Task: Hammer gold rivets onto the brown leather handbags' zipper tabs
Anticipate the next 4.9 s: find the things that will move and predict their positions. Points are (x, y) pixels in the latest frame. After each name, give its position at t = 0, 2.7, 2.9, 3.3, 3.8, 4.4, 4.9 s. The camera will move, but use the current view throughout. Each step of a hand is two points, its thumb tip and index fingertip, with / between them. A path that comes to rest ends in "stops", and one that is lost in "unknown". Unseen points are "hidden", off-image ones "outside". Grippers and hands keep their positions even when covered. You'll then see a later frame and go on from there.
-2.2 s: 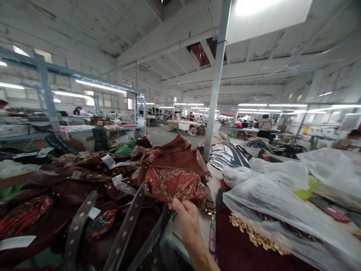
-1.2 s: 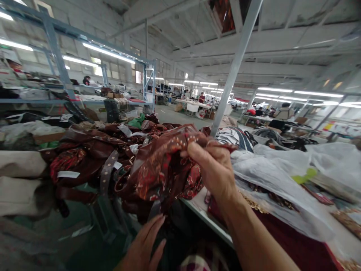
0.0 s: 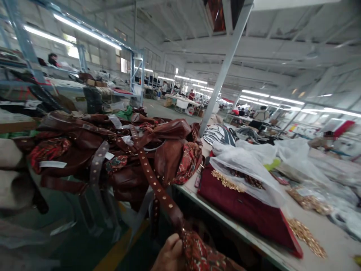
brown leather handbag with paisley lining: (203, 254) hidden (212, 244) (204, 256) (196, 249) (194, 243) (194, 244)
small brown leather zipper tab: hidden (243, 192) (236, 196) (212, 199) (217, 220) (214, 227) (212, 234)

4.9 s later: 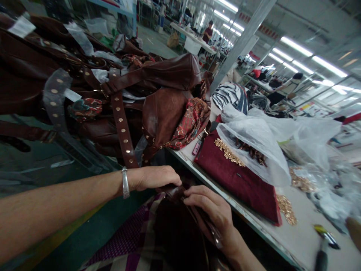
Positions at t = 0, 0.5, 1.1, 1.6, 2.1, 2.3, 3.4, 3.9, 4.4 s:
brown leather handbag with paisley lining: (180, 232) (179, 234) (204, 233) (204, 240) (214, 219) (221, 206) hidden (220, 208) (212, 205)
small brown leather zipper tab: (209, 228) (209, 229) (280, 235) (236, 236) (264, 241) (276, 223) hidden hidden hidden
yellow-tipped hammer with black handle: (324, 248) (324, 248) (324, 248) (324, 248) (324, 248) (324, 248) (327, 248) (295, 228) (236, 197)
left hand: (181, 186)/(171, 188) (183, 188)/(170, 190) (192, 189)/(176, 188) (199, 196)/(187, 196) (212, 186)/(196, 184) (220, 163)/(203, 160) unknown
right hand: (191, 206)/(184, 205) (190, 207)/(182, 211) (243, 213)/(241, 215) (214, 212)/(204, 219) (248, 218)/(237, 215) (261, 208)/(250, 204) (324, 256)/(330, 256) (297, 251)/(294, 231) (259, 230)/(261, 207)

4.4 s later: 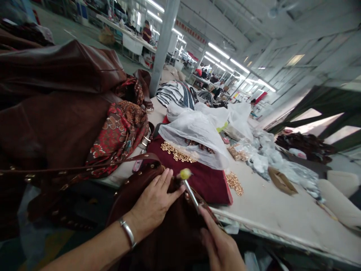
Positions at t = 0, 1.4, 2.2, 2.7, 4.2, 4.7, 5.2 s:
brown leather handbag with paisley lining: (164, 230) (159, 211) outside outside outside outside (205, 262)
yellow-tipped hammer with black handle: (193, 199) (262, 207) stops
left hand: (167, 197)/(184, 187) (133, 182)/(126, 179) outside/(98, 266) outside outside unknown
right hand: (212, 232)/(208, 207) (228, 184)/(226, 186) (154, 252)/(159, 237) outside (210, 254)/(231, 266) (186, 173)/(184, 168) (178, 163)/(177, 164)

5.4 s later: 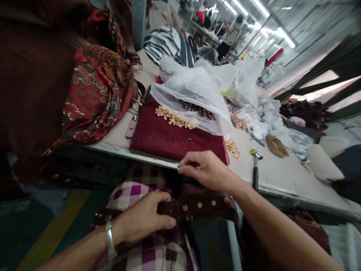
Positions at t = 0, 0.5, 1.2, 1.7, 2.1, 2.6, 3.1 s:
brown leather handbag with paisley lining: (200, 205) (220, 216) (225, 218) stops
left hand: (172, 224)/(173, 215) (183, 240)/(179, 232) (189, 243)/(187, 233) (194, 242)/(190, 233) (197, 244)/(193, 234) stops
right hand: (179, 167)/(179, 169) (183, 231)/(183, 233) (187, 230)/(190, 230) (196, 231)/(194, 230) (198, 234)/(195, 230) (199, 232)/(199, 236) (199, 232)/(198, 236)

